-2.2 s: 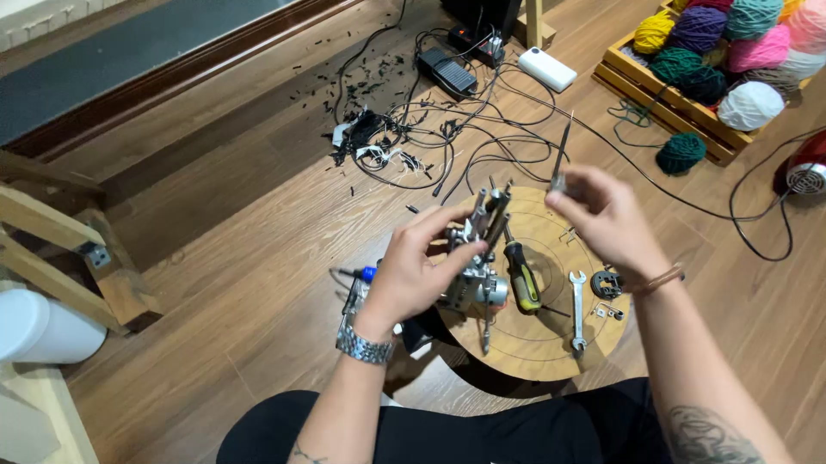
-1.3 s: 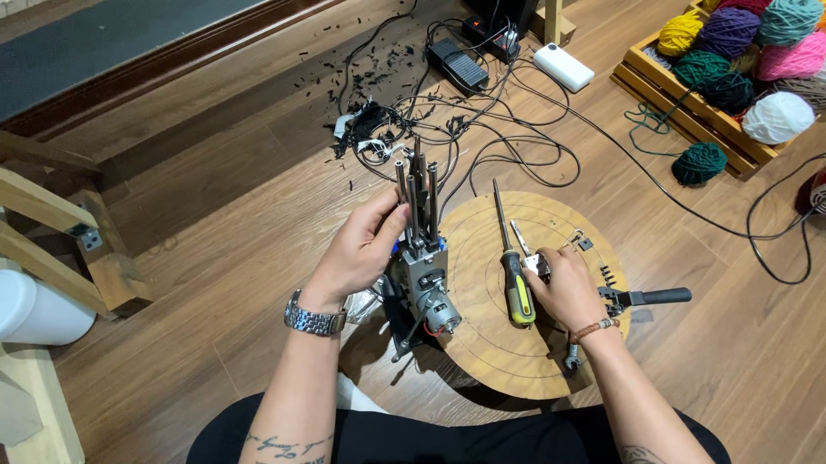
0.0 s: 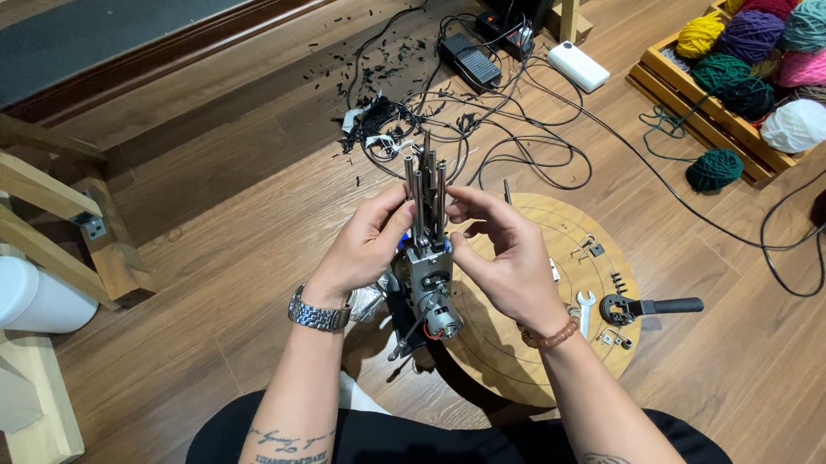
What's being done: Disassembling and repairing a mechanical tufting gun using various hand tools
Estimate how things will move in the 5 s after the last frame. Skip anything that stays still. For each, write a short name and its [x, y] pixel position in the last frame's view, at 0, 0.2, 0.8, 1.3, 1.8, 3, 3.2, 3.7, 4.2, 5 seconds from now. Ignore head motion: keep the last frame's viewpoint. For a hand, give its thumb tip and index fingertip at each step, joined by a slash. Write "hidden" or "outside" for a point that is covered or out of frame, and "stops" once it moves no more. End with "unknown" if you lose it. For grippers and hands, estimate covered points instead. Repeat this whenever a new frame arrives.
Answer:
tufting gun with blue handle: [427, 269] [423, 264] [413, 260] [412, 258] [408, 255] [412, 254] [411, 255] [411, 255] [411, 255] [421, 263]
left hand: [414, 201]/[443, 182] [408, 199]/[437, 181] [391, 189]/[421, 176] [390, 187]/[416, 171] [384, 188]/[406, 165] [387, 183]/[413, 174] [389, 181]/[415, 172] [388, 181]/[412, 178] [384, 177]/[411, 171] [401, 195]/[424, 183]
right hand: [450, 237]/[449, 186] [447, 239]/[446, 195] [422, 244]/[430, 203] [421, 241]/[424, 208] [417, 243]/[422, 207] unknown

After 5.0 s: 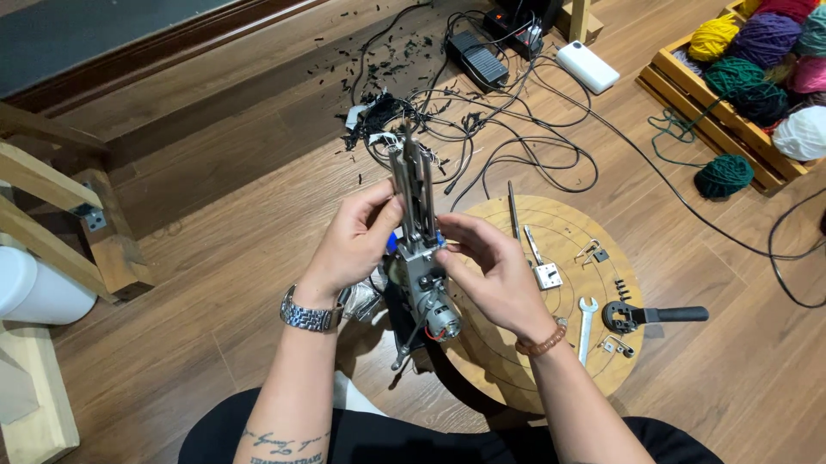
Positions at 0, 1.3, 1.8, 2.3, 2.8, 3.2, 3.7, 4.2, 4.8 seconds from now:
tufting gun with blue handle: [422, 268] [476, 294] [472, 283] [484, 283] [481, 289] [474, 286] [471, 281] [468, 270] [468, 268]
silver open-end wrench: [586, 333] [586, 333] [586, 333] [586, 333] [586, 338] [577, 342] [587, 331] [627, 312] [581, 341]
left hand: [403, 198]/[427, 186] [504, 297]/[478, 251] [512, 288]/[473, 250] [522, 278]/[471, 248] [521, 300]/[465, 243] [515, 325]/[450, 235] [506, 332]/[442, 255] [478, 326]/[435, 276] [469, 333]/[438, 293]
right hand: [435, 257]/[438, 215] [585, 324]/[592, 293] [495, 349]/[501, 344] [562, 344]/[563, 338] [577, 341]/[593, 342] [573, 356]/[584, 346] [585, 351]/[588, 331] [622, 320]/[619, 312] [580, 348]/[567, 339]

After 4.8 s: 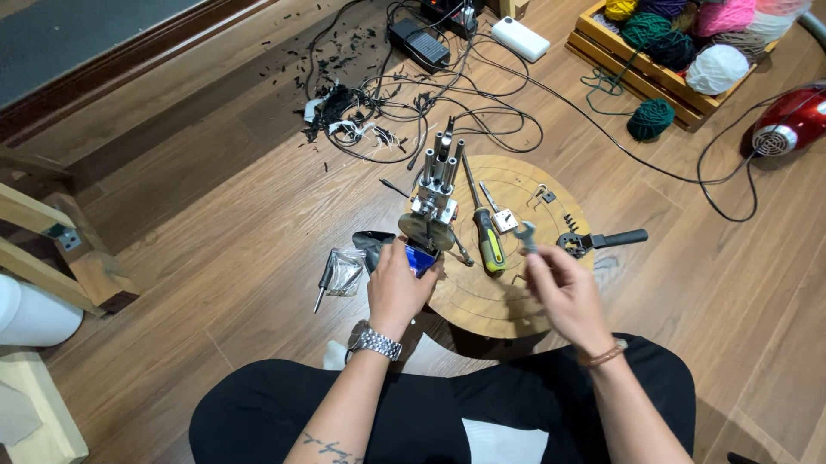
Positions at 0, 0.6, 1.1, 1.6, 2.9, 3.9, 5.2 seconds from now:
silver open-end wrench: [533, 255] [442, 239] [433, 235] [430, 242] [434, 242] [436, 237] [454, 220]
left hand: [440, 269]/[409, 241] [431, 272]/[406, 251] [426, 274]/[406, 251] [431, 269]/[407, 253] [430, 270]/[407, 250] [428, 274]/[406, 248] [442, 241]/[395, 201]
right hand: [531, 258]/[520, 254] [449, 241]/[441, 234] [441, 240]/[437, 247] [444, 254]/[436, 258] [452, 251]/[444, 225] [470, 253]/[461, 257] [461, 225]/[451, 190]

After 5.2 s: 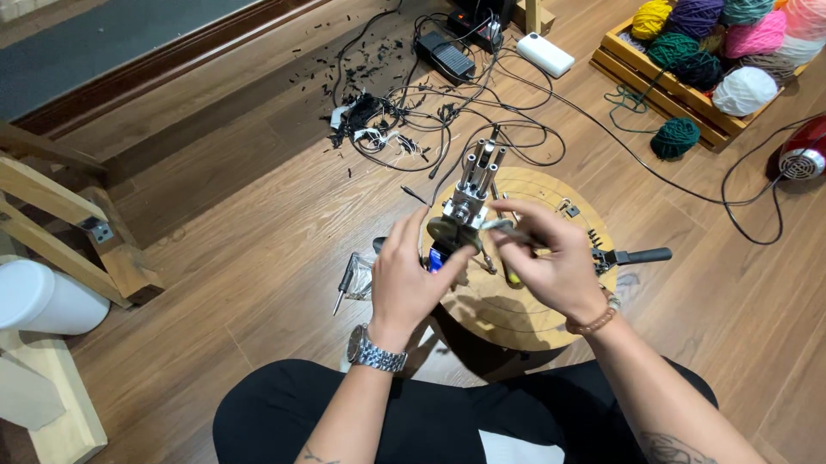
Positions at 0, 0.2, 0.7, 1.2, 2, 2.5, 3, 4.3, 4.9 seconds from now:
silver open-end wrench: [508, 229] [565, 221] [562, 220] [546, 219] [537, 218] [533, 218] [532, 220] [530, 219] [640, 245]
small metal nut: hidden [466, 212] [467, 208] [464, 209] [464, 212] [463, 212] [463, 212] [461, 214] [563, 310]
left hand: [476, 250]/[428, 209] [469, 220]/[468, 207] [466, 219]/[455, 191] [469, 219]/[438, 185] [462, 223]/[445, 187] [462, 220]/[445, 186] [462, 220]/[443, 188] [465, 218]/[460, 221] [558, 317]/[565, 306]
right hand: [496, 235]/[488, 200] [538, 222]/[540, 202] [537, 225]/[535, 213] [523, 225]/[521, 215] [517, 225]/[513, 215] [513, 227]/[509, 218] [512, 231]/[509, 222] [509, 231]/[506, 223] [623, 254]/[623, 243]

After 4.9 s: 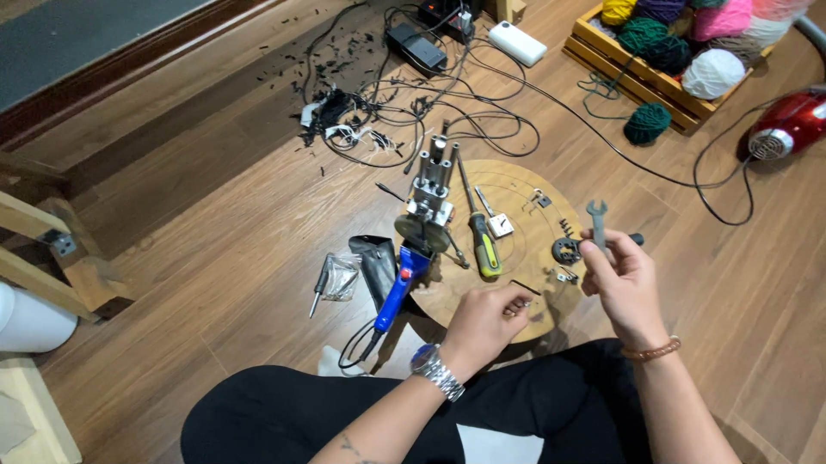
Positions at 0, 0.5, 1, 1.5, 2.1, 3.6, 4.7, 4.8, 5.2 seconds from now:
silver open-end wrench: [599, 236] [606, 276] [583, 290] [545, 287] [534, 304] stops
black hex key: [525, 286] [532, 293] [538, 299] [521, 299] [516, 306] stops
left hand: [524, 312]/[530, 300] [565, 302]/[562, 294] [537, 304]/[536, 298] [526, 320]/[528, 314] [447, 216]/[410, 195] [399, 249]/[390, 239] [375, 212]/[356, 203] [392, 212]/[374, 183] [446, 211]/[418, 181]
right hand: [586, 245]/[586, 234] [599, 285]/[601, 274] [573, 298]/[579, 284] [534, 293]/[541, 283] [479, 229]/[486, 207] [439, 215]/[441, 159] [452, 242]/[445, 190] [439, 239]/[439, 194] [439, 227]/[441, 205]

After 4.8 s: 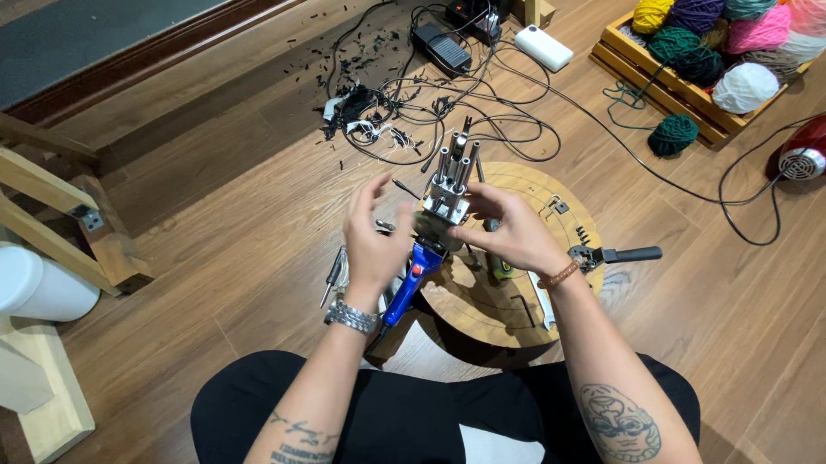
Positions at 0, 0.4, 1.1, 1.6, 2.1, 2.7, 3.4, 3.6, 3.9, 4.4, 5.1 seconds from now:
silver open-end wrench: [541, 295] [541, 295] [541, 295] [541, 292] [565, 253] [482, 239] [480, 239] [482, 221] [484, 220] [480, 227] [479, 238]
left hand: [409, 205]/[393, 175] [463, 206]/[437, 175] [468, 206]/[433, 168] [463, 217]/[433, 187] [462, 233]/[425, 193] stops
right hand: [453, 235]/[456, 190] [454, 223]/[457, 202] [487, 216]/[490, 187] [526, 280]/[535, 279] [557, 268]/[559, 269] [496, 246]/[482, 246] [500, 246]/[491, 255] [497, 234]/[482, 228] [498, 237]/[484, 226] [495, 244]/[479, 231] [494, 252]/[481, 243]

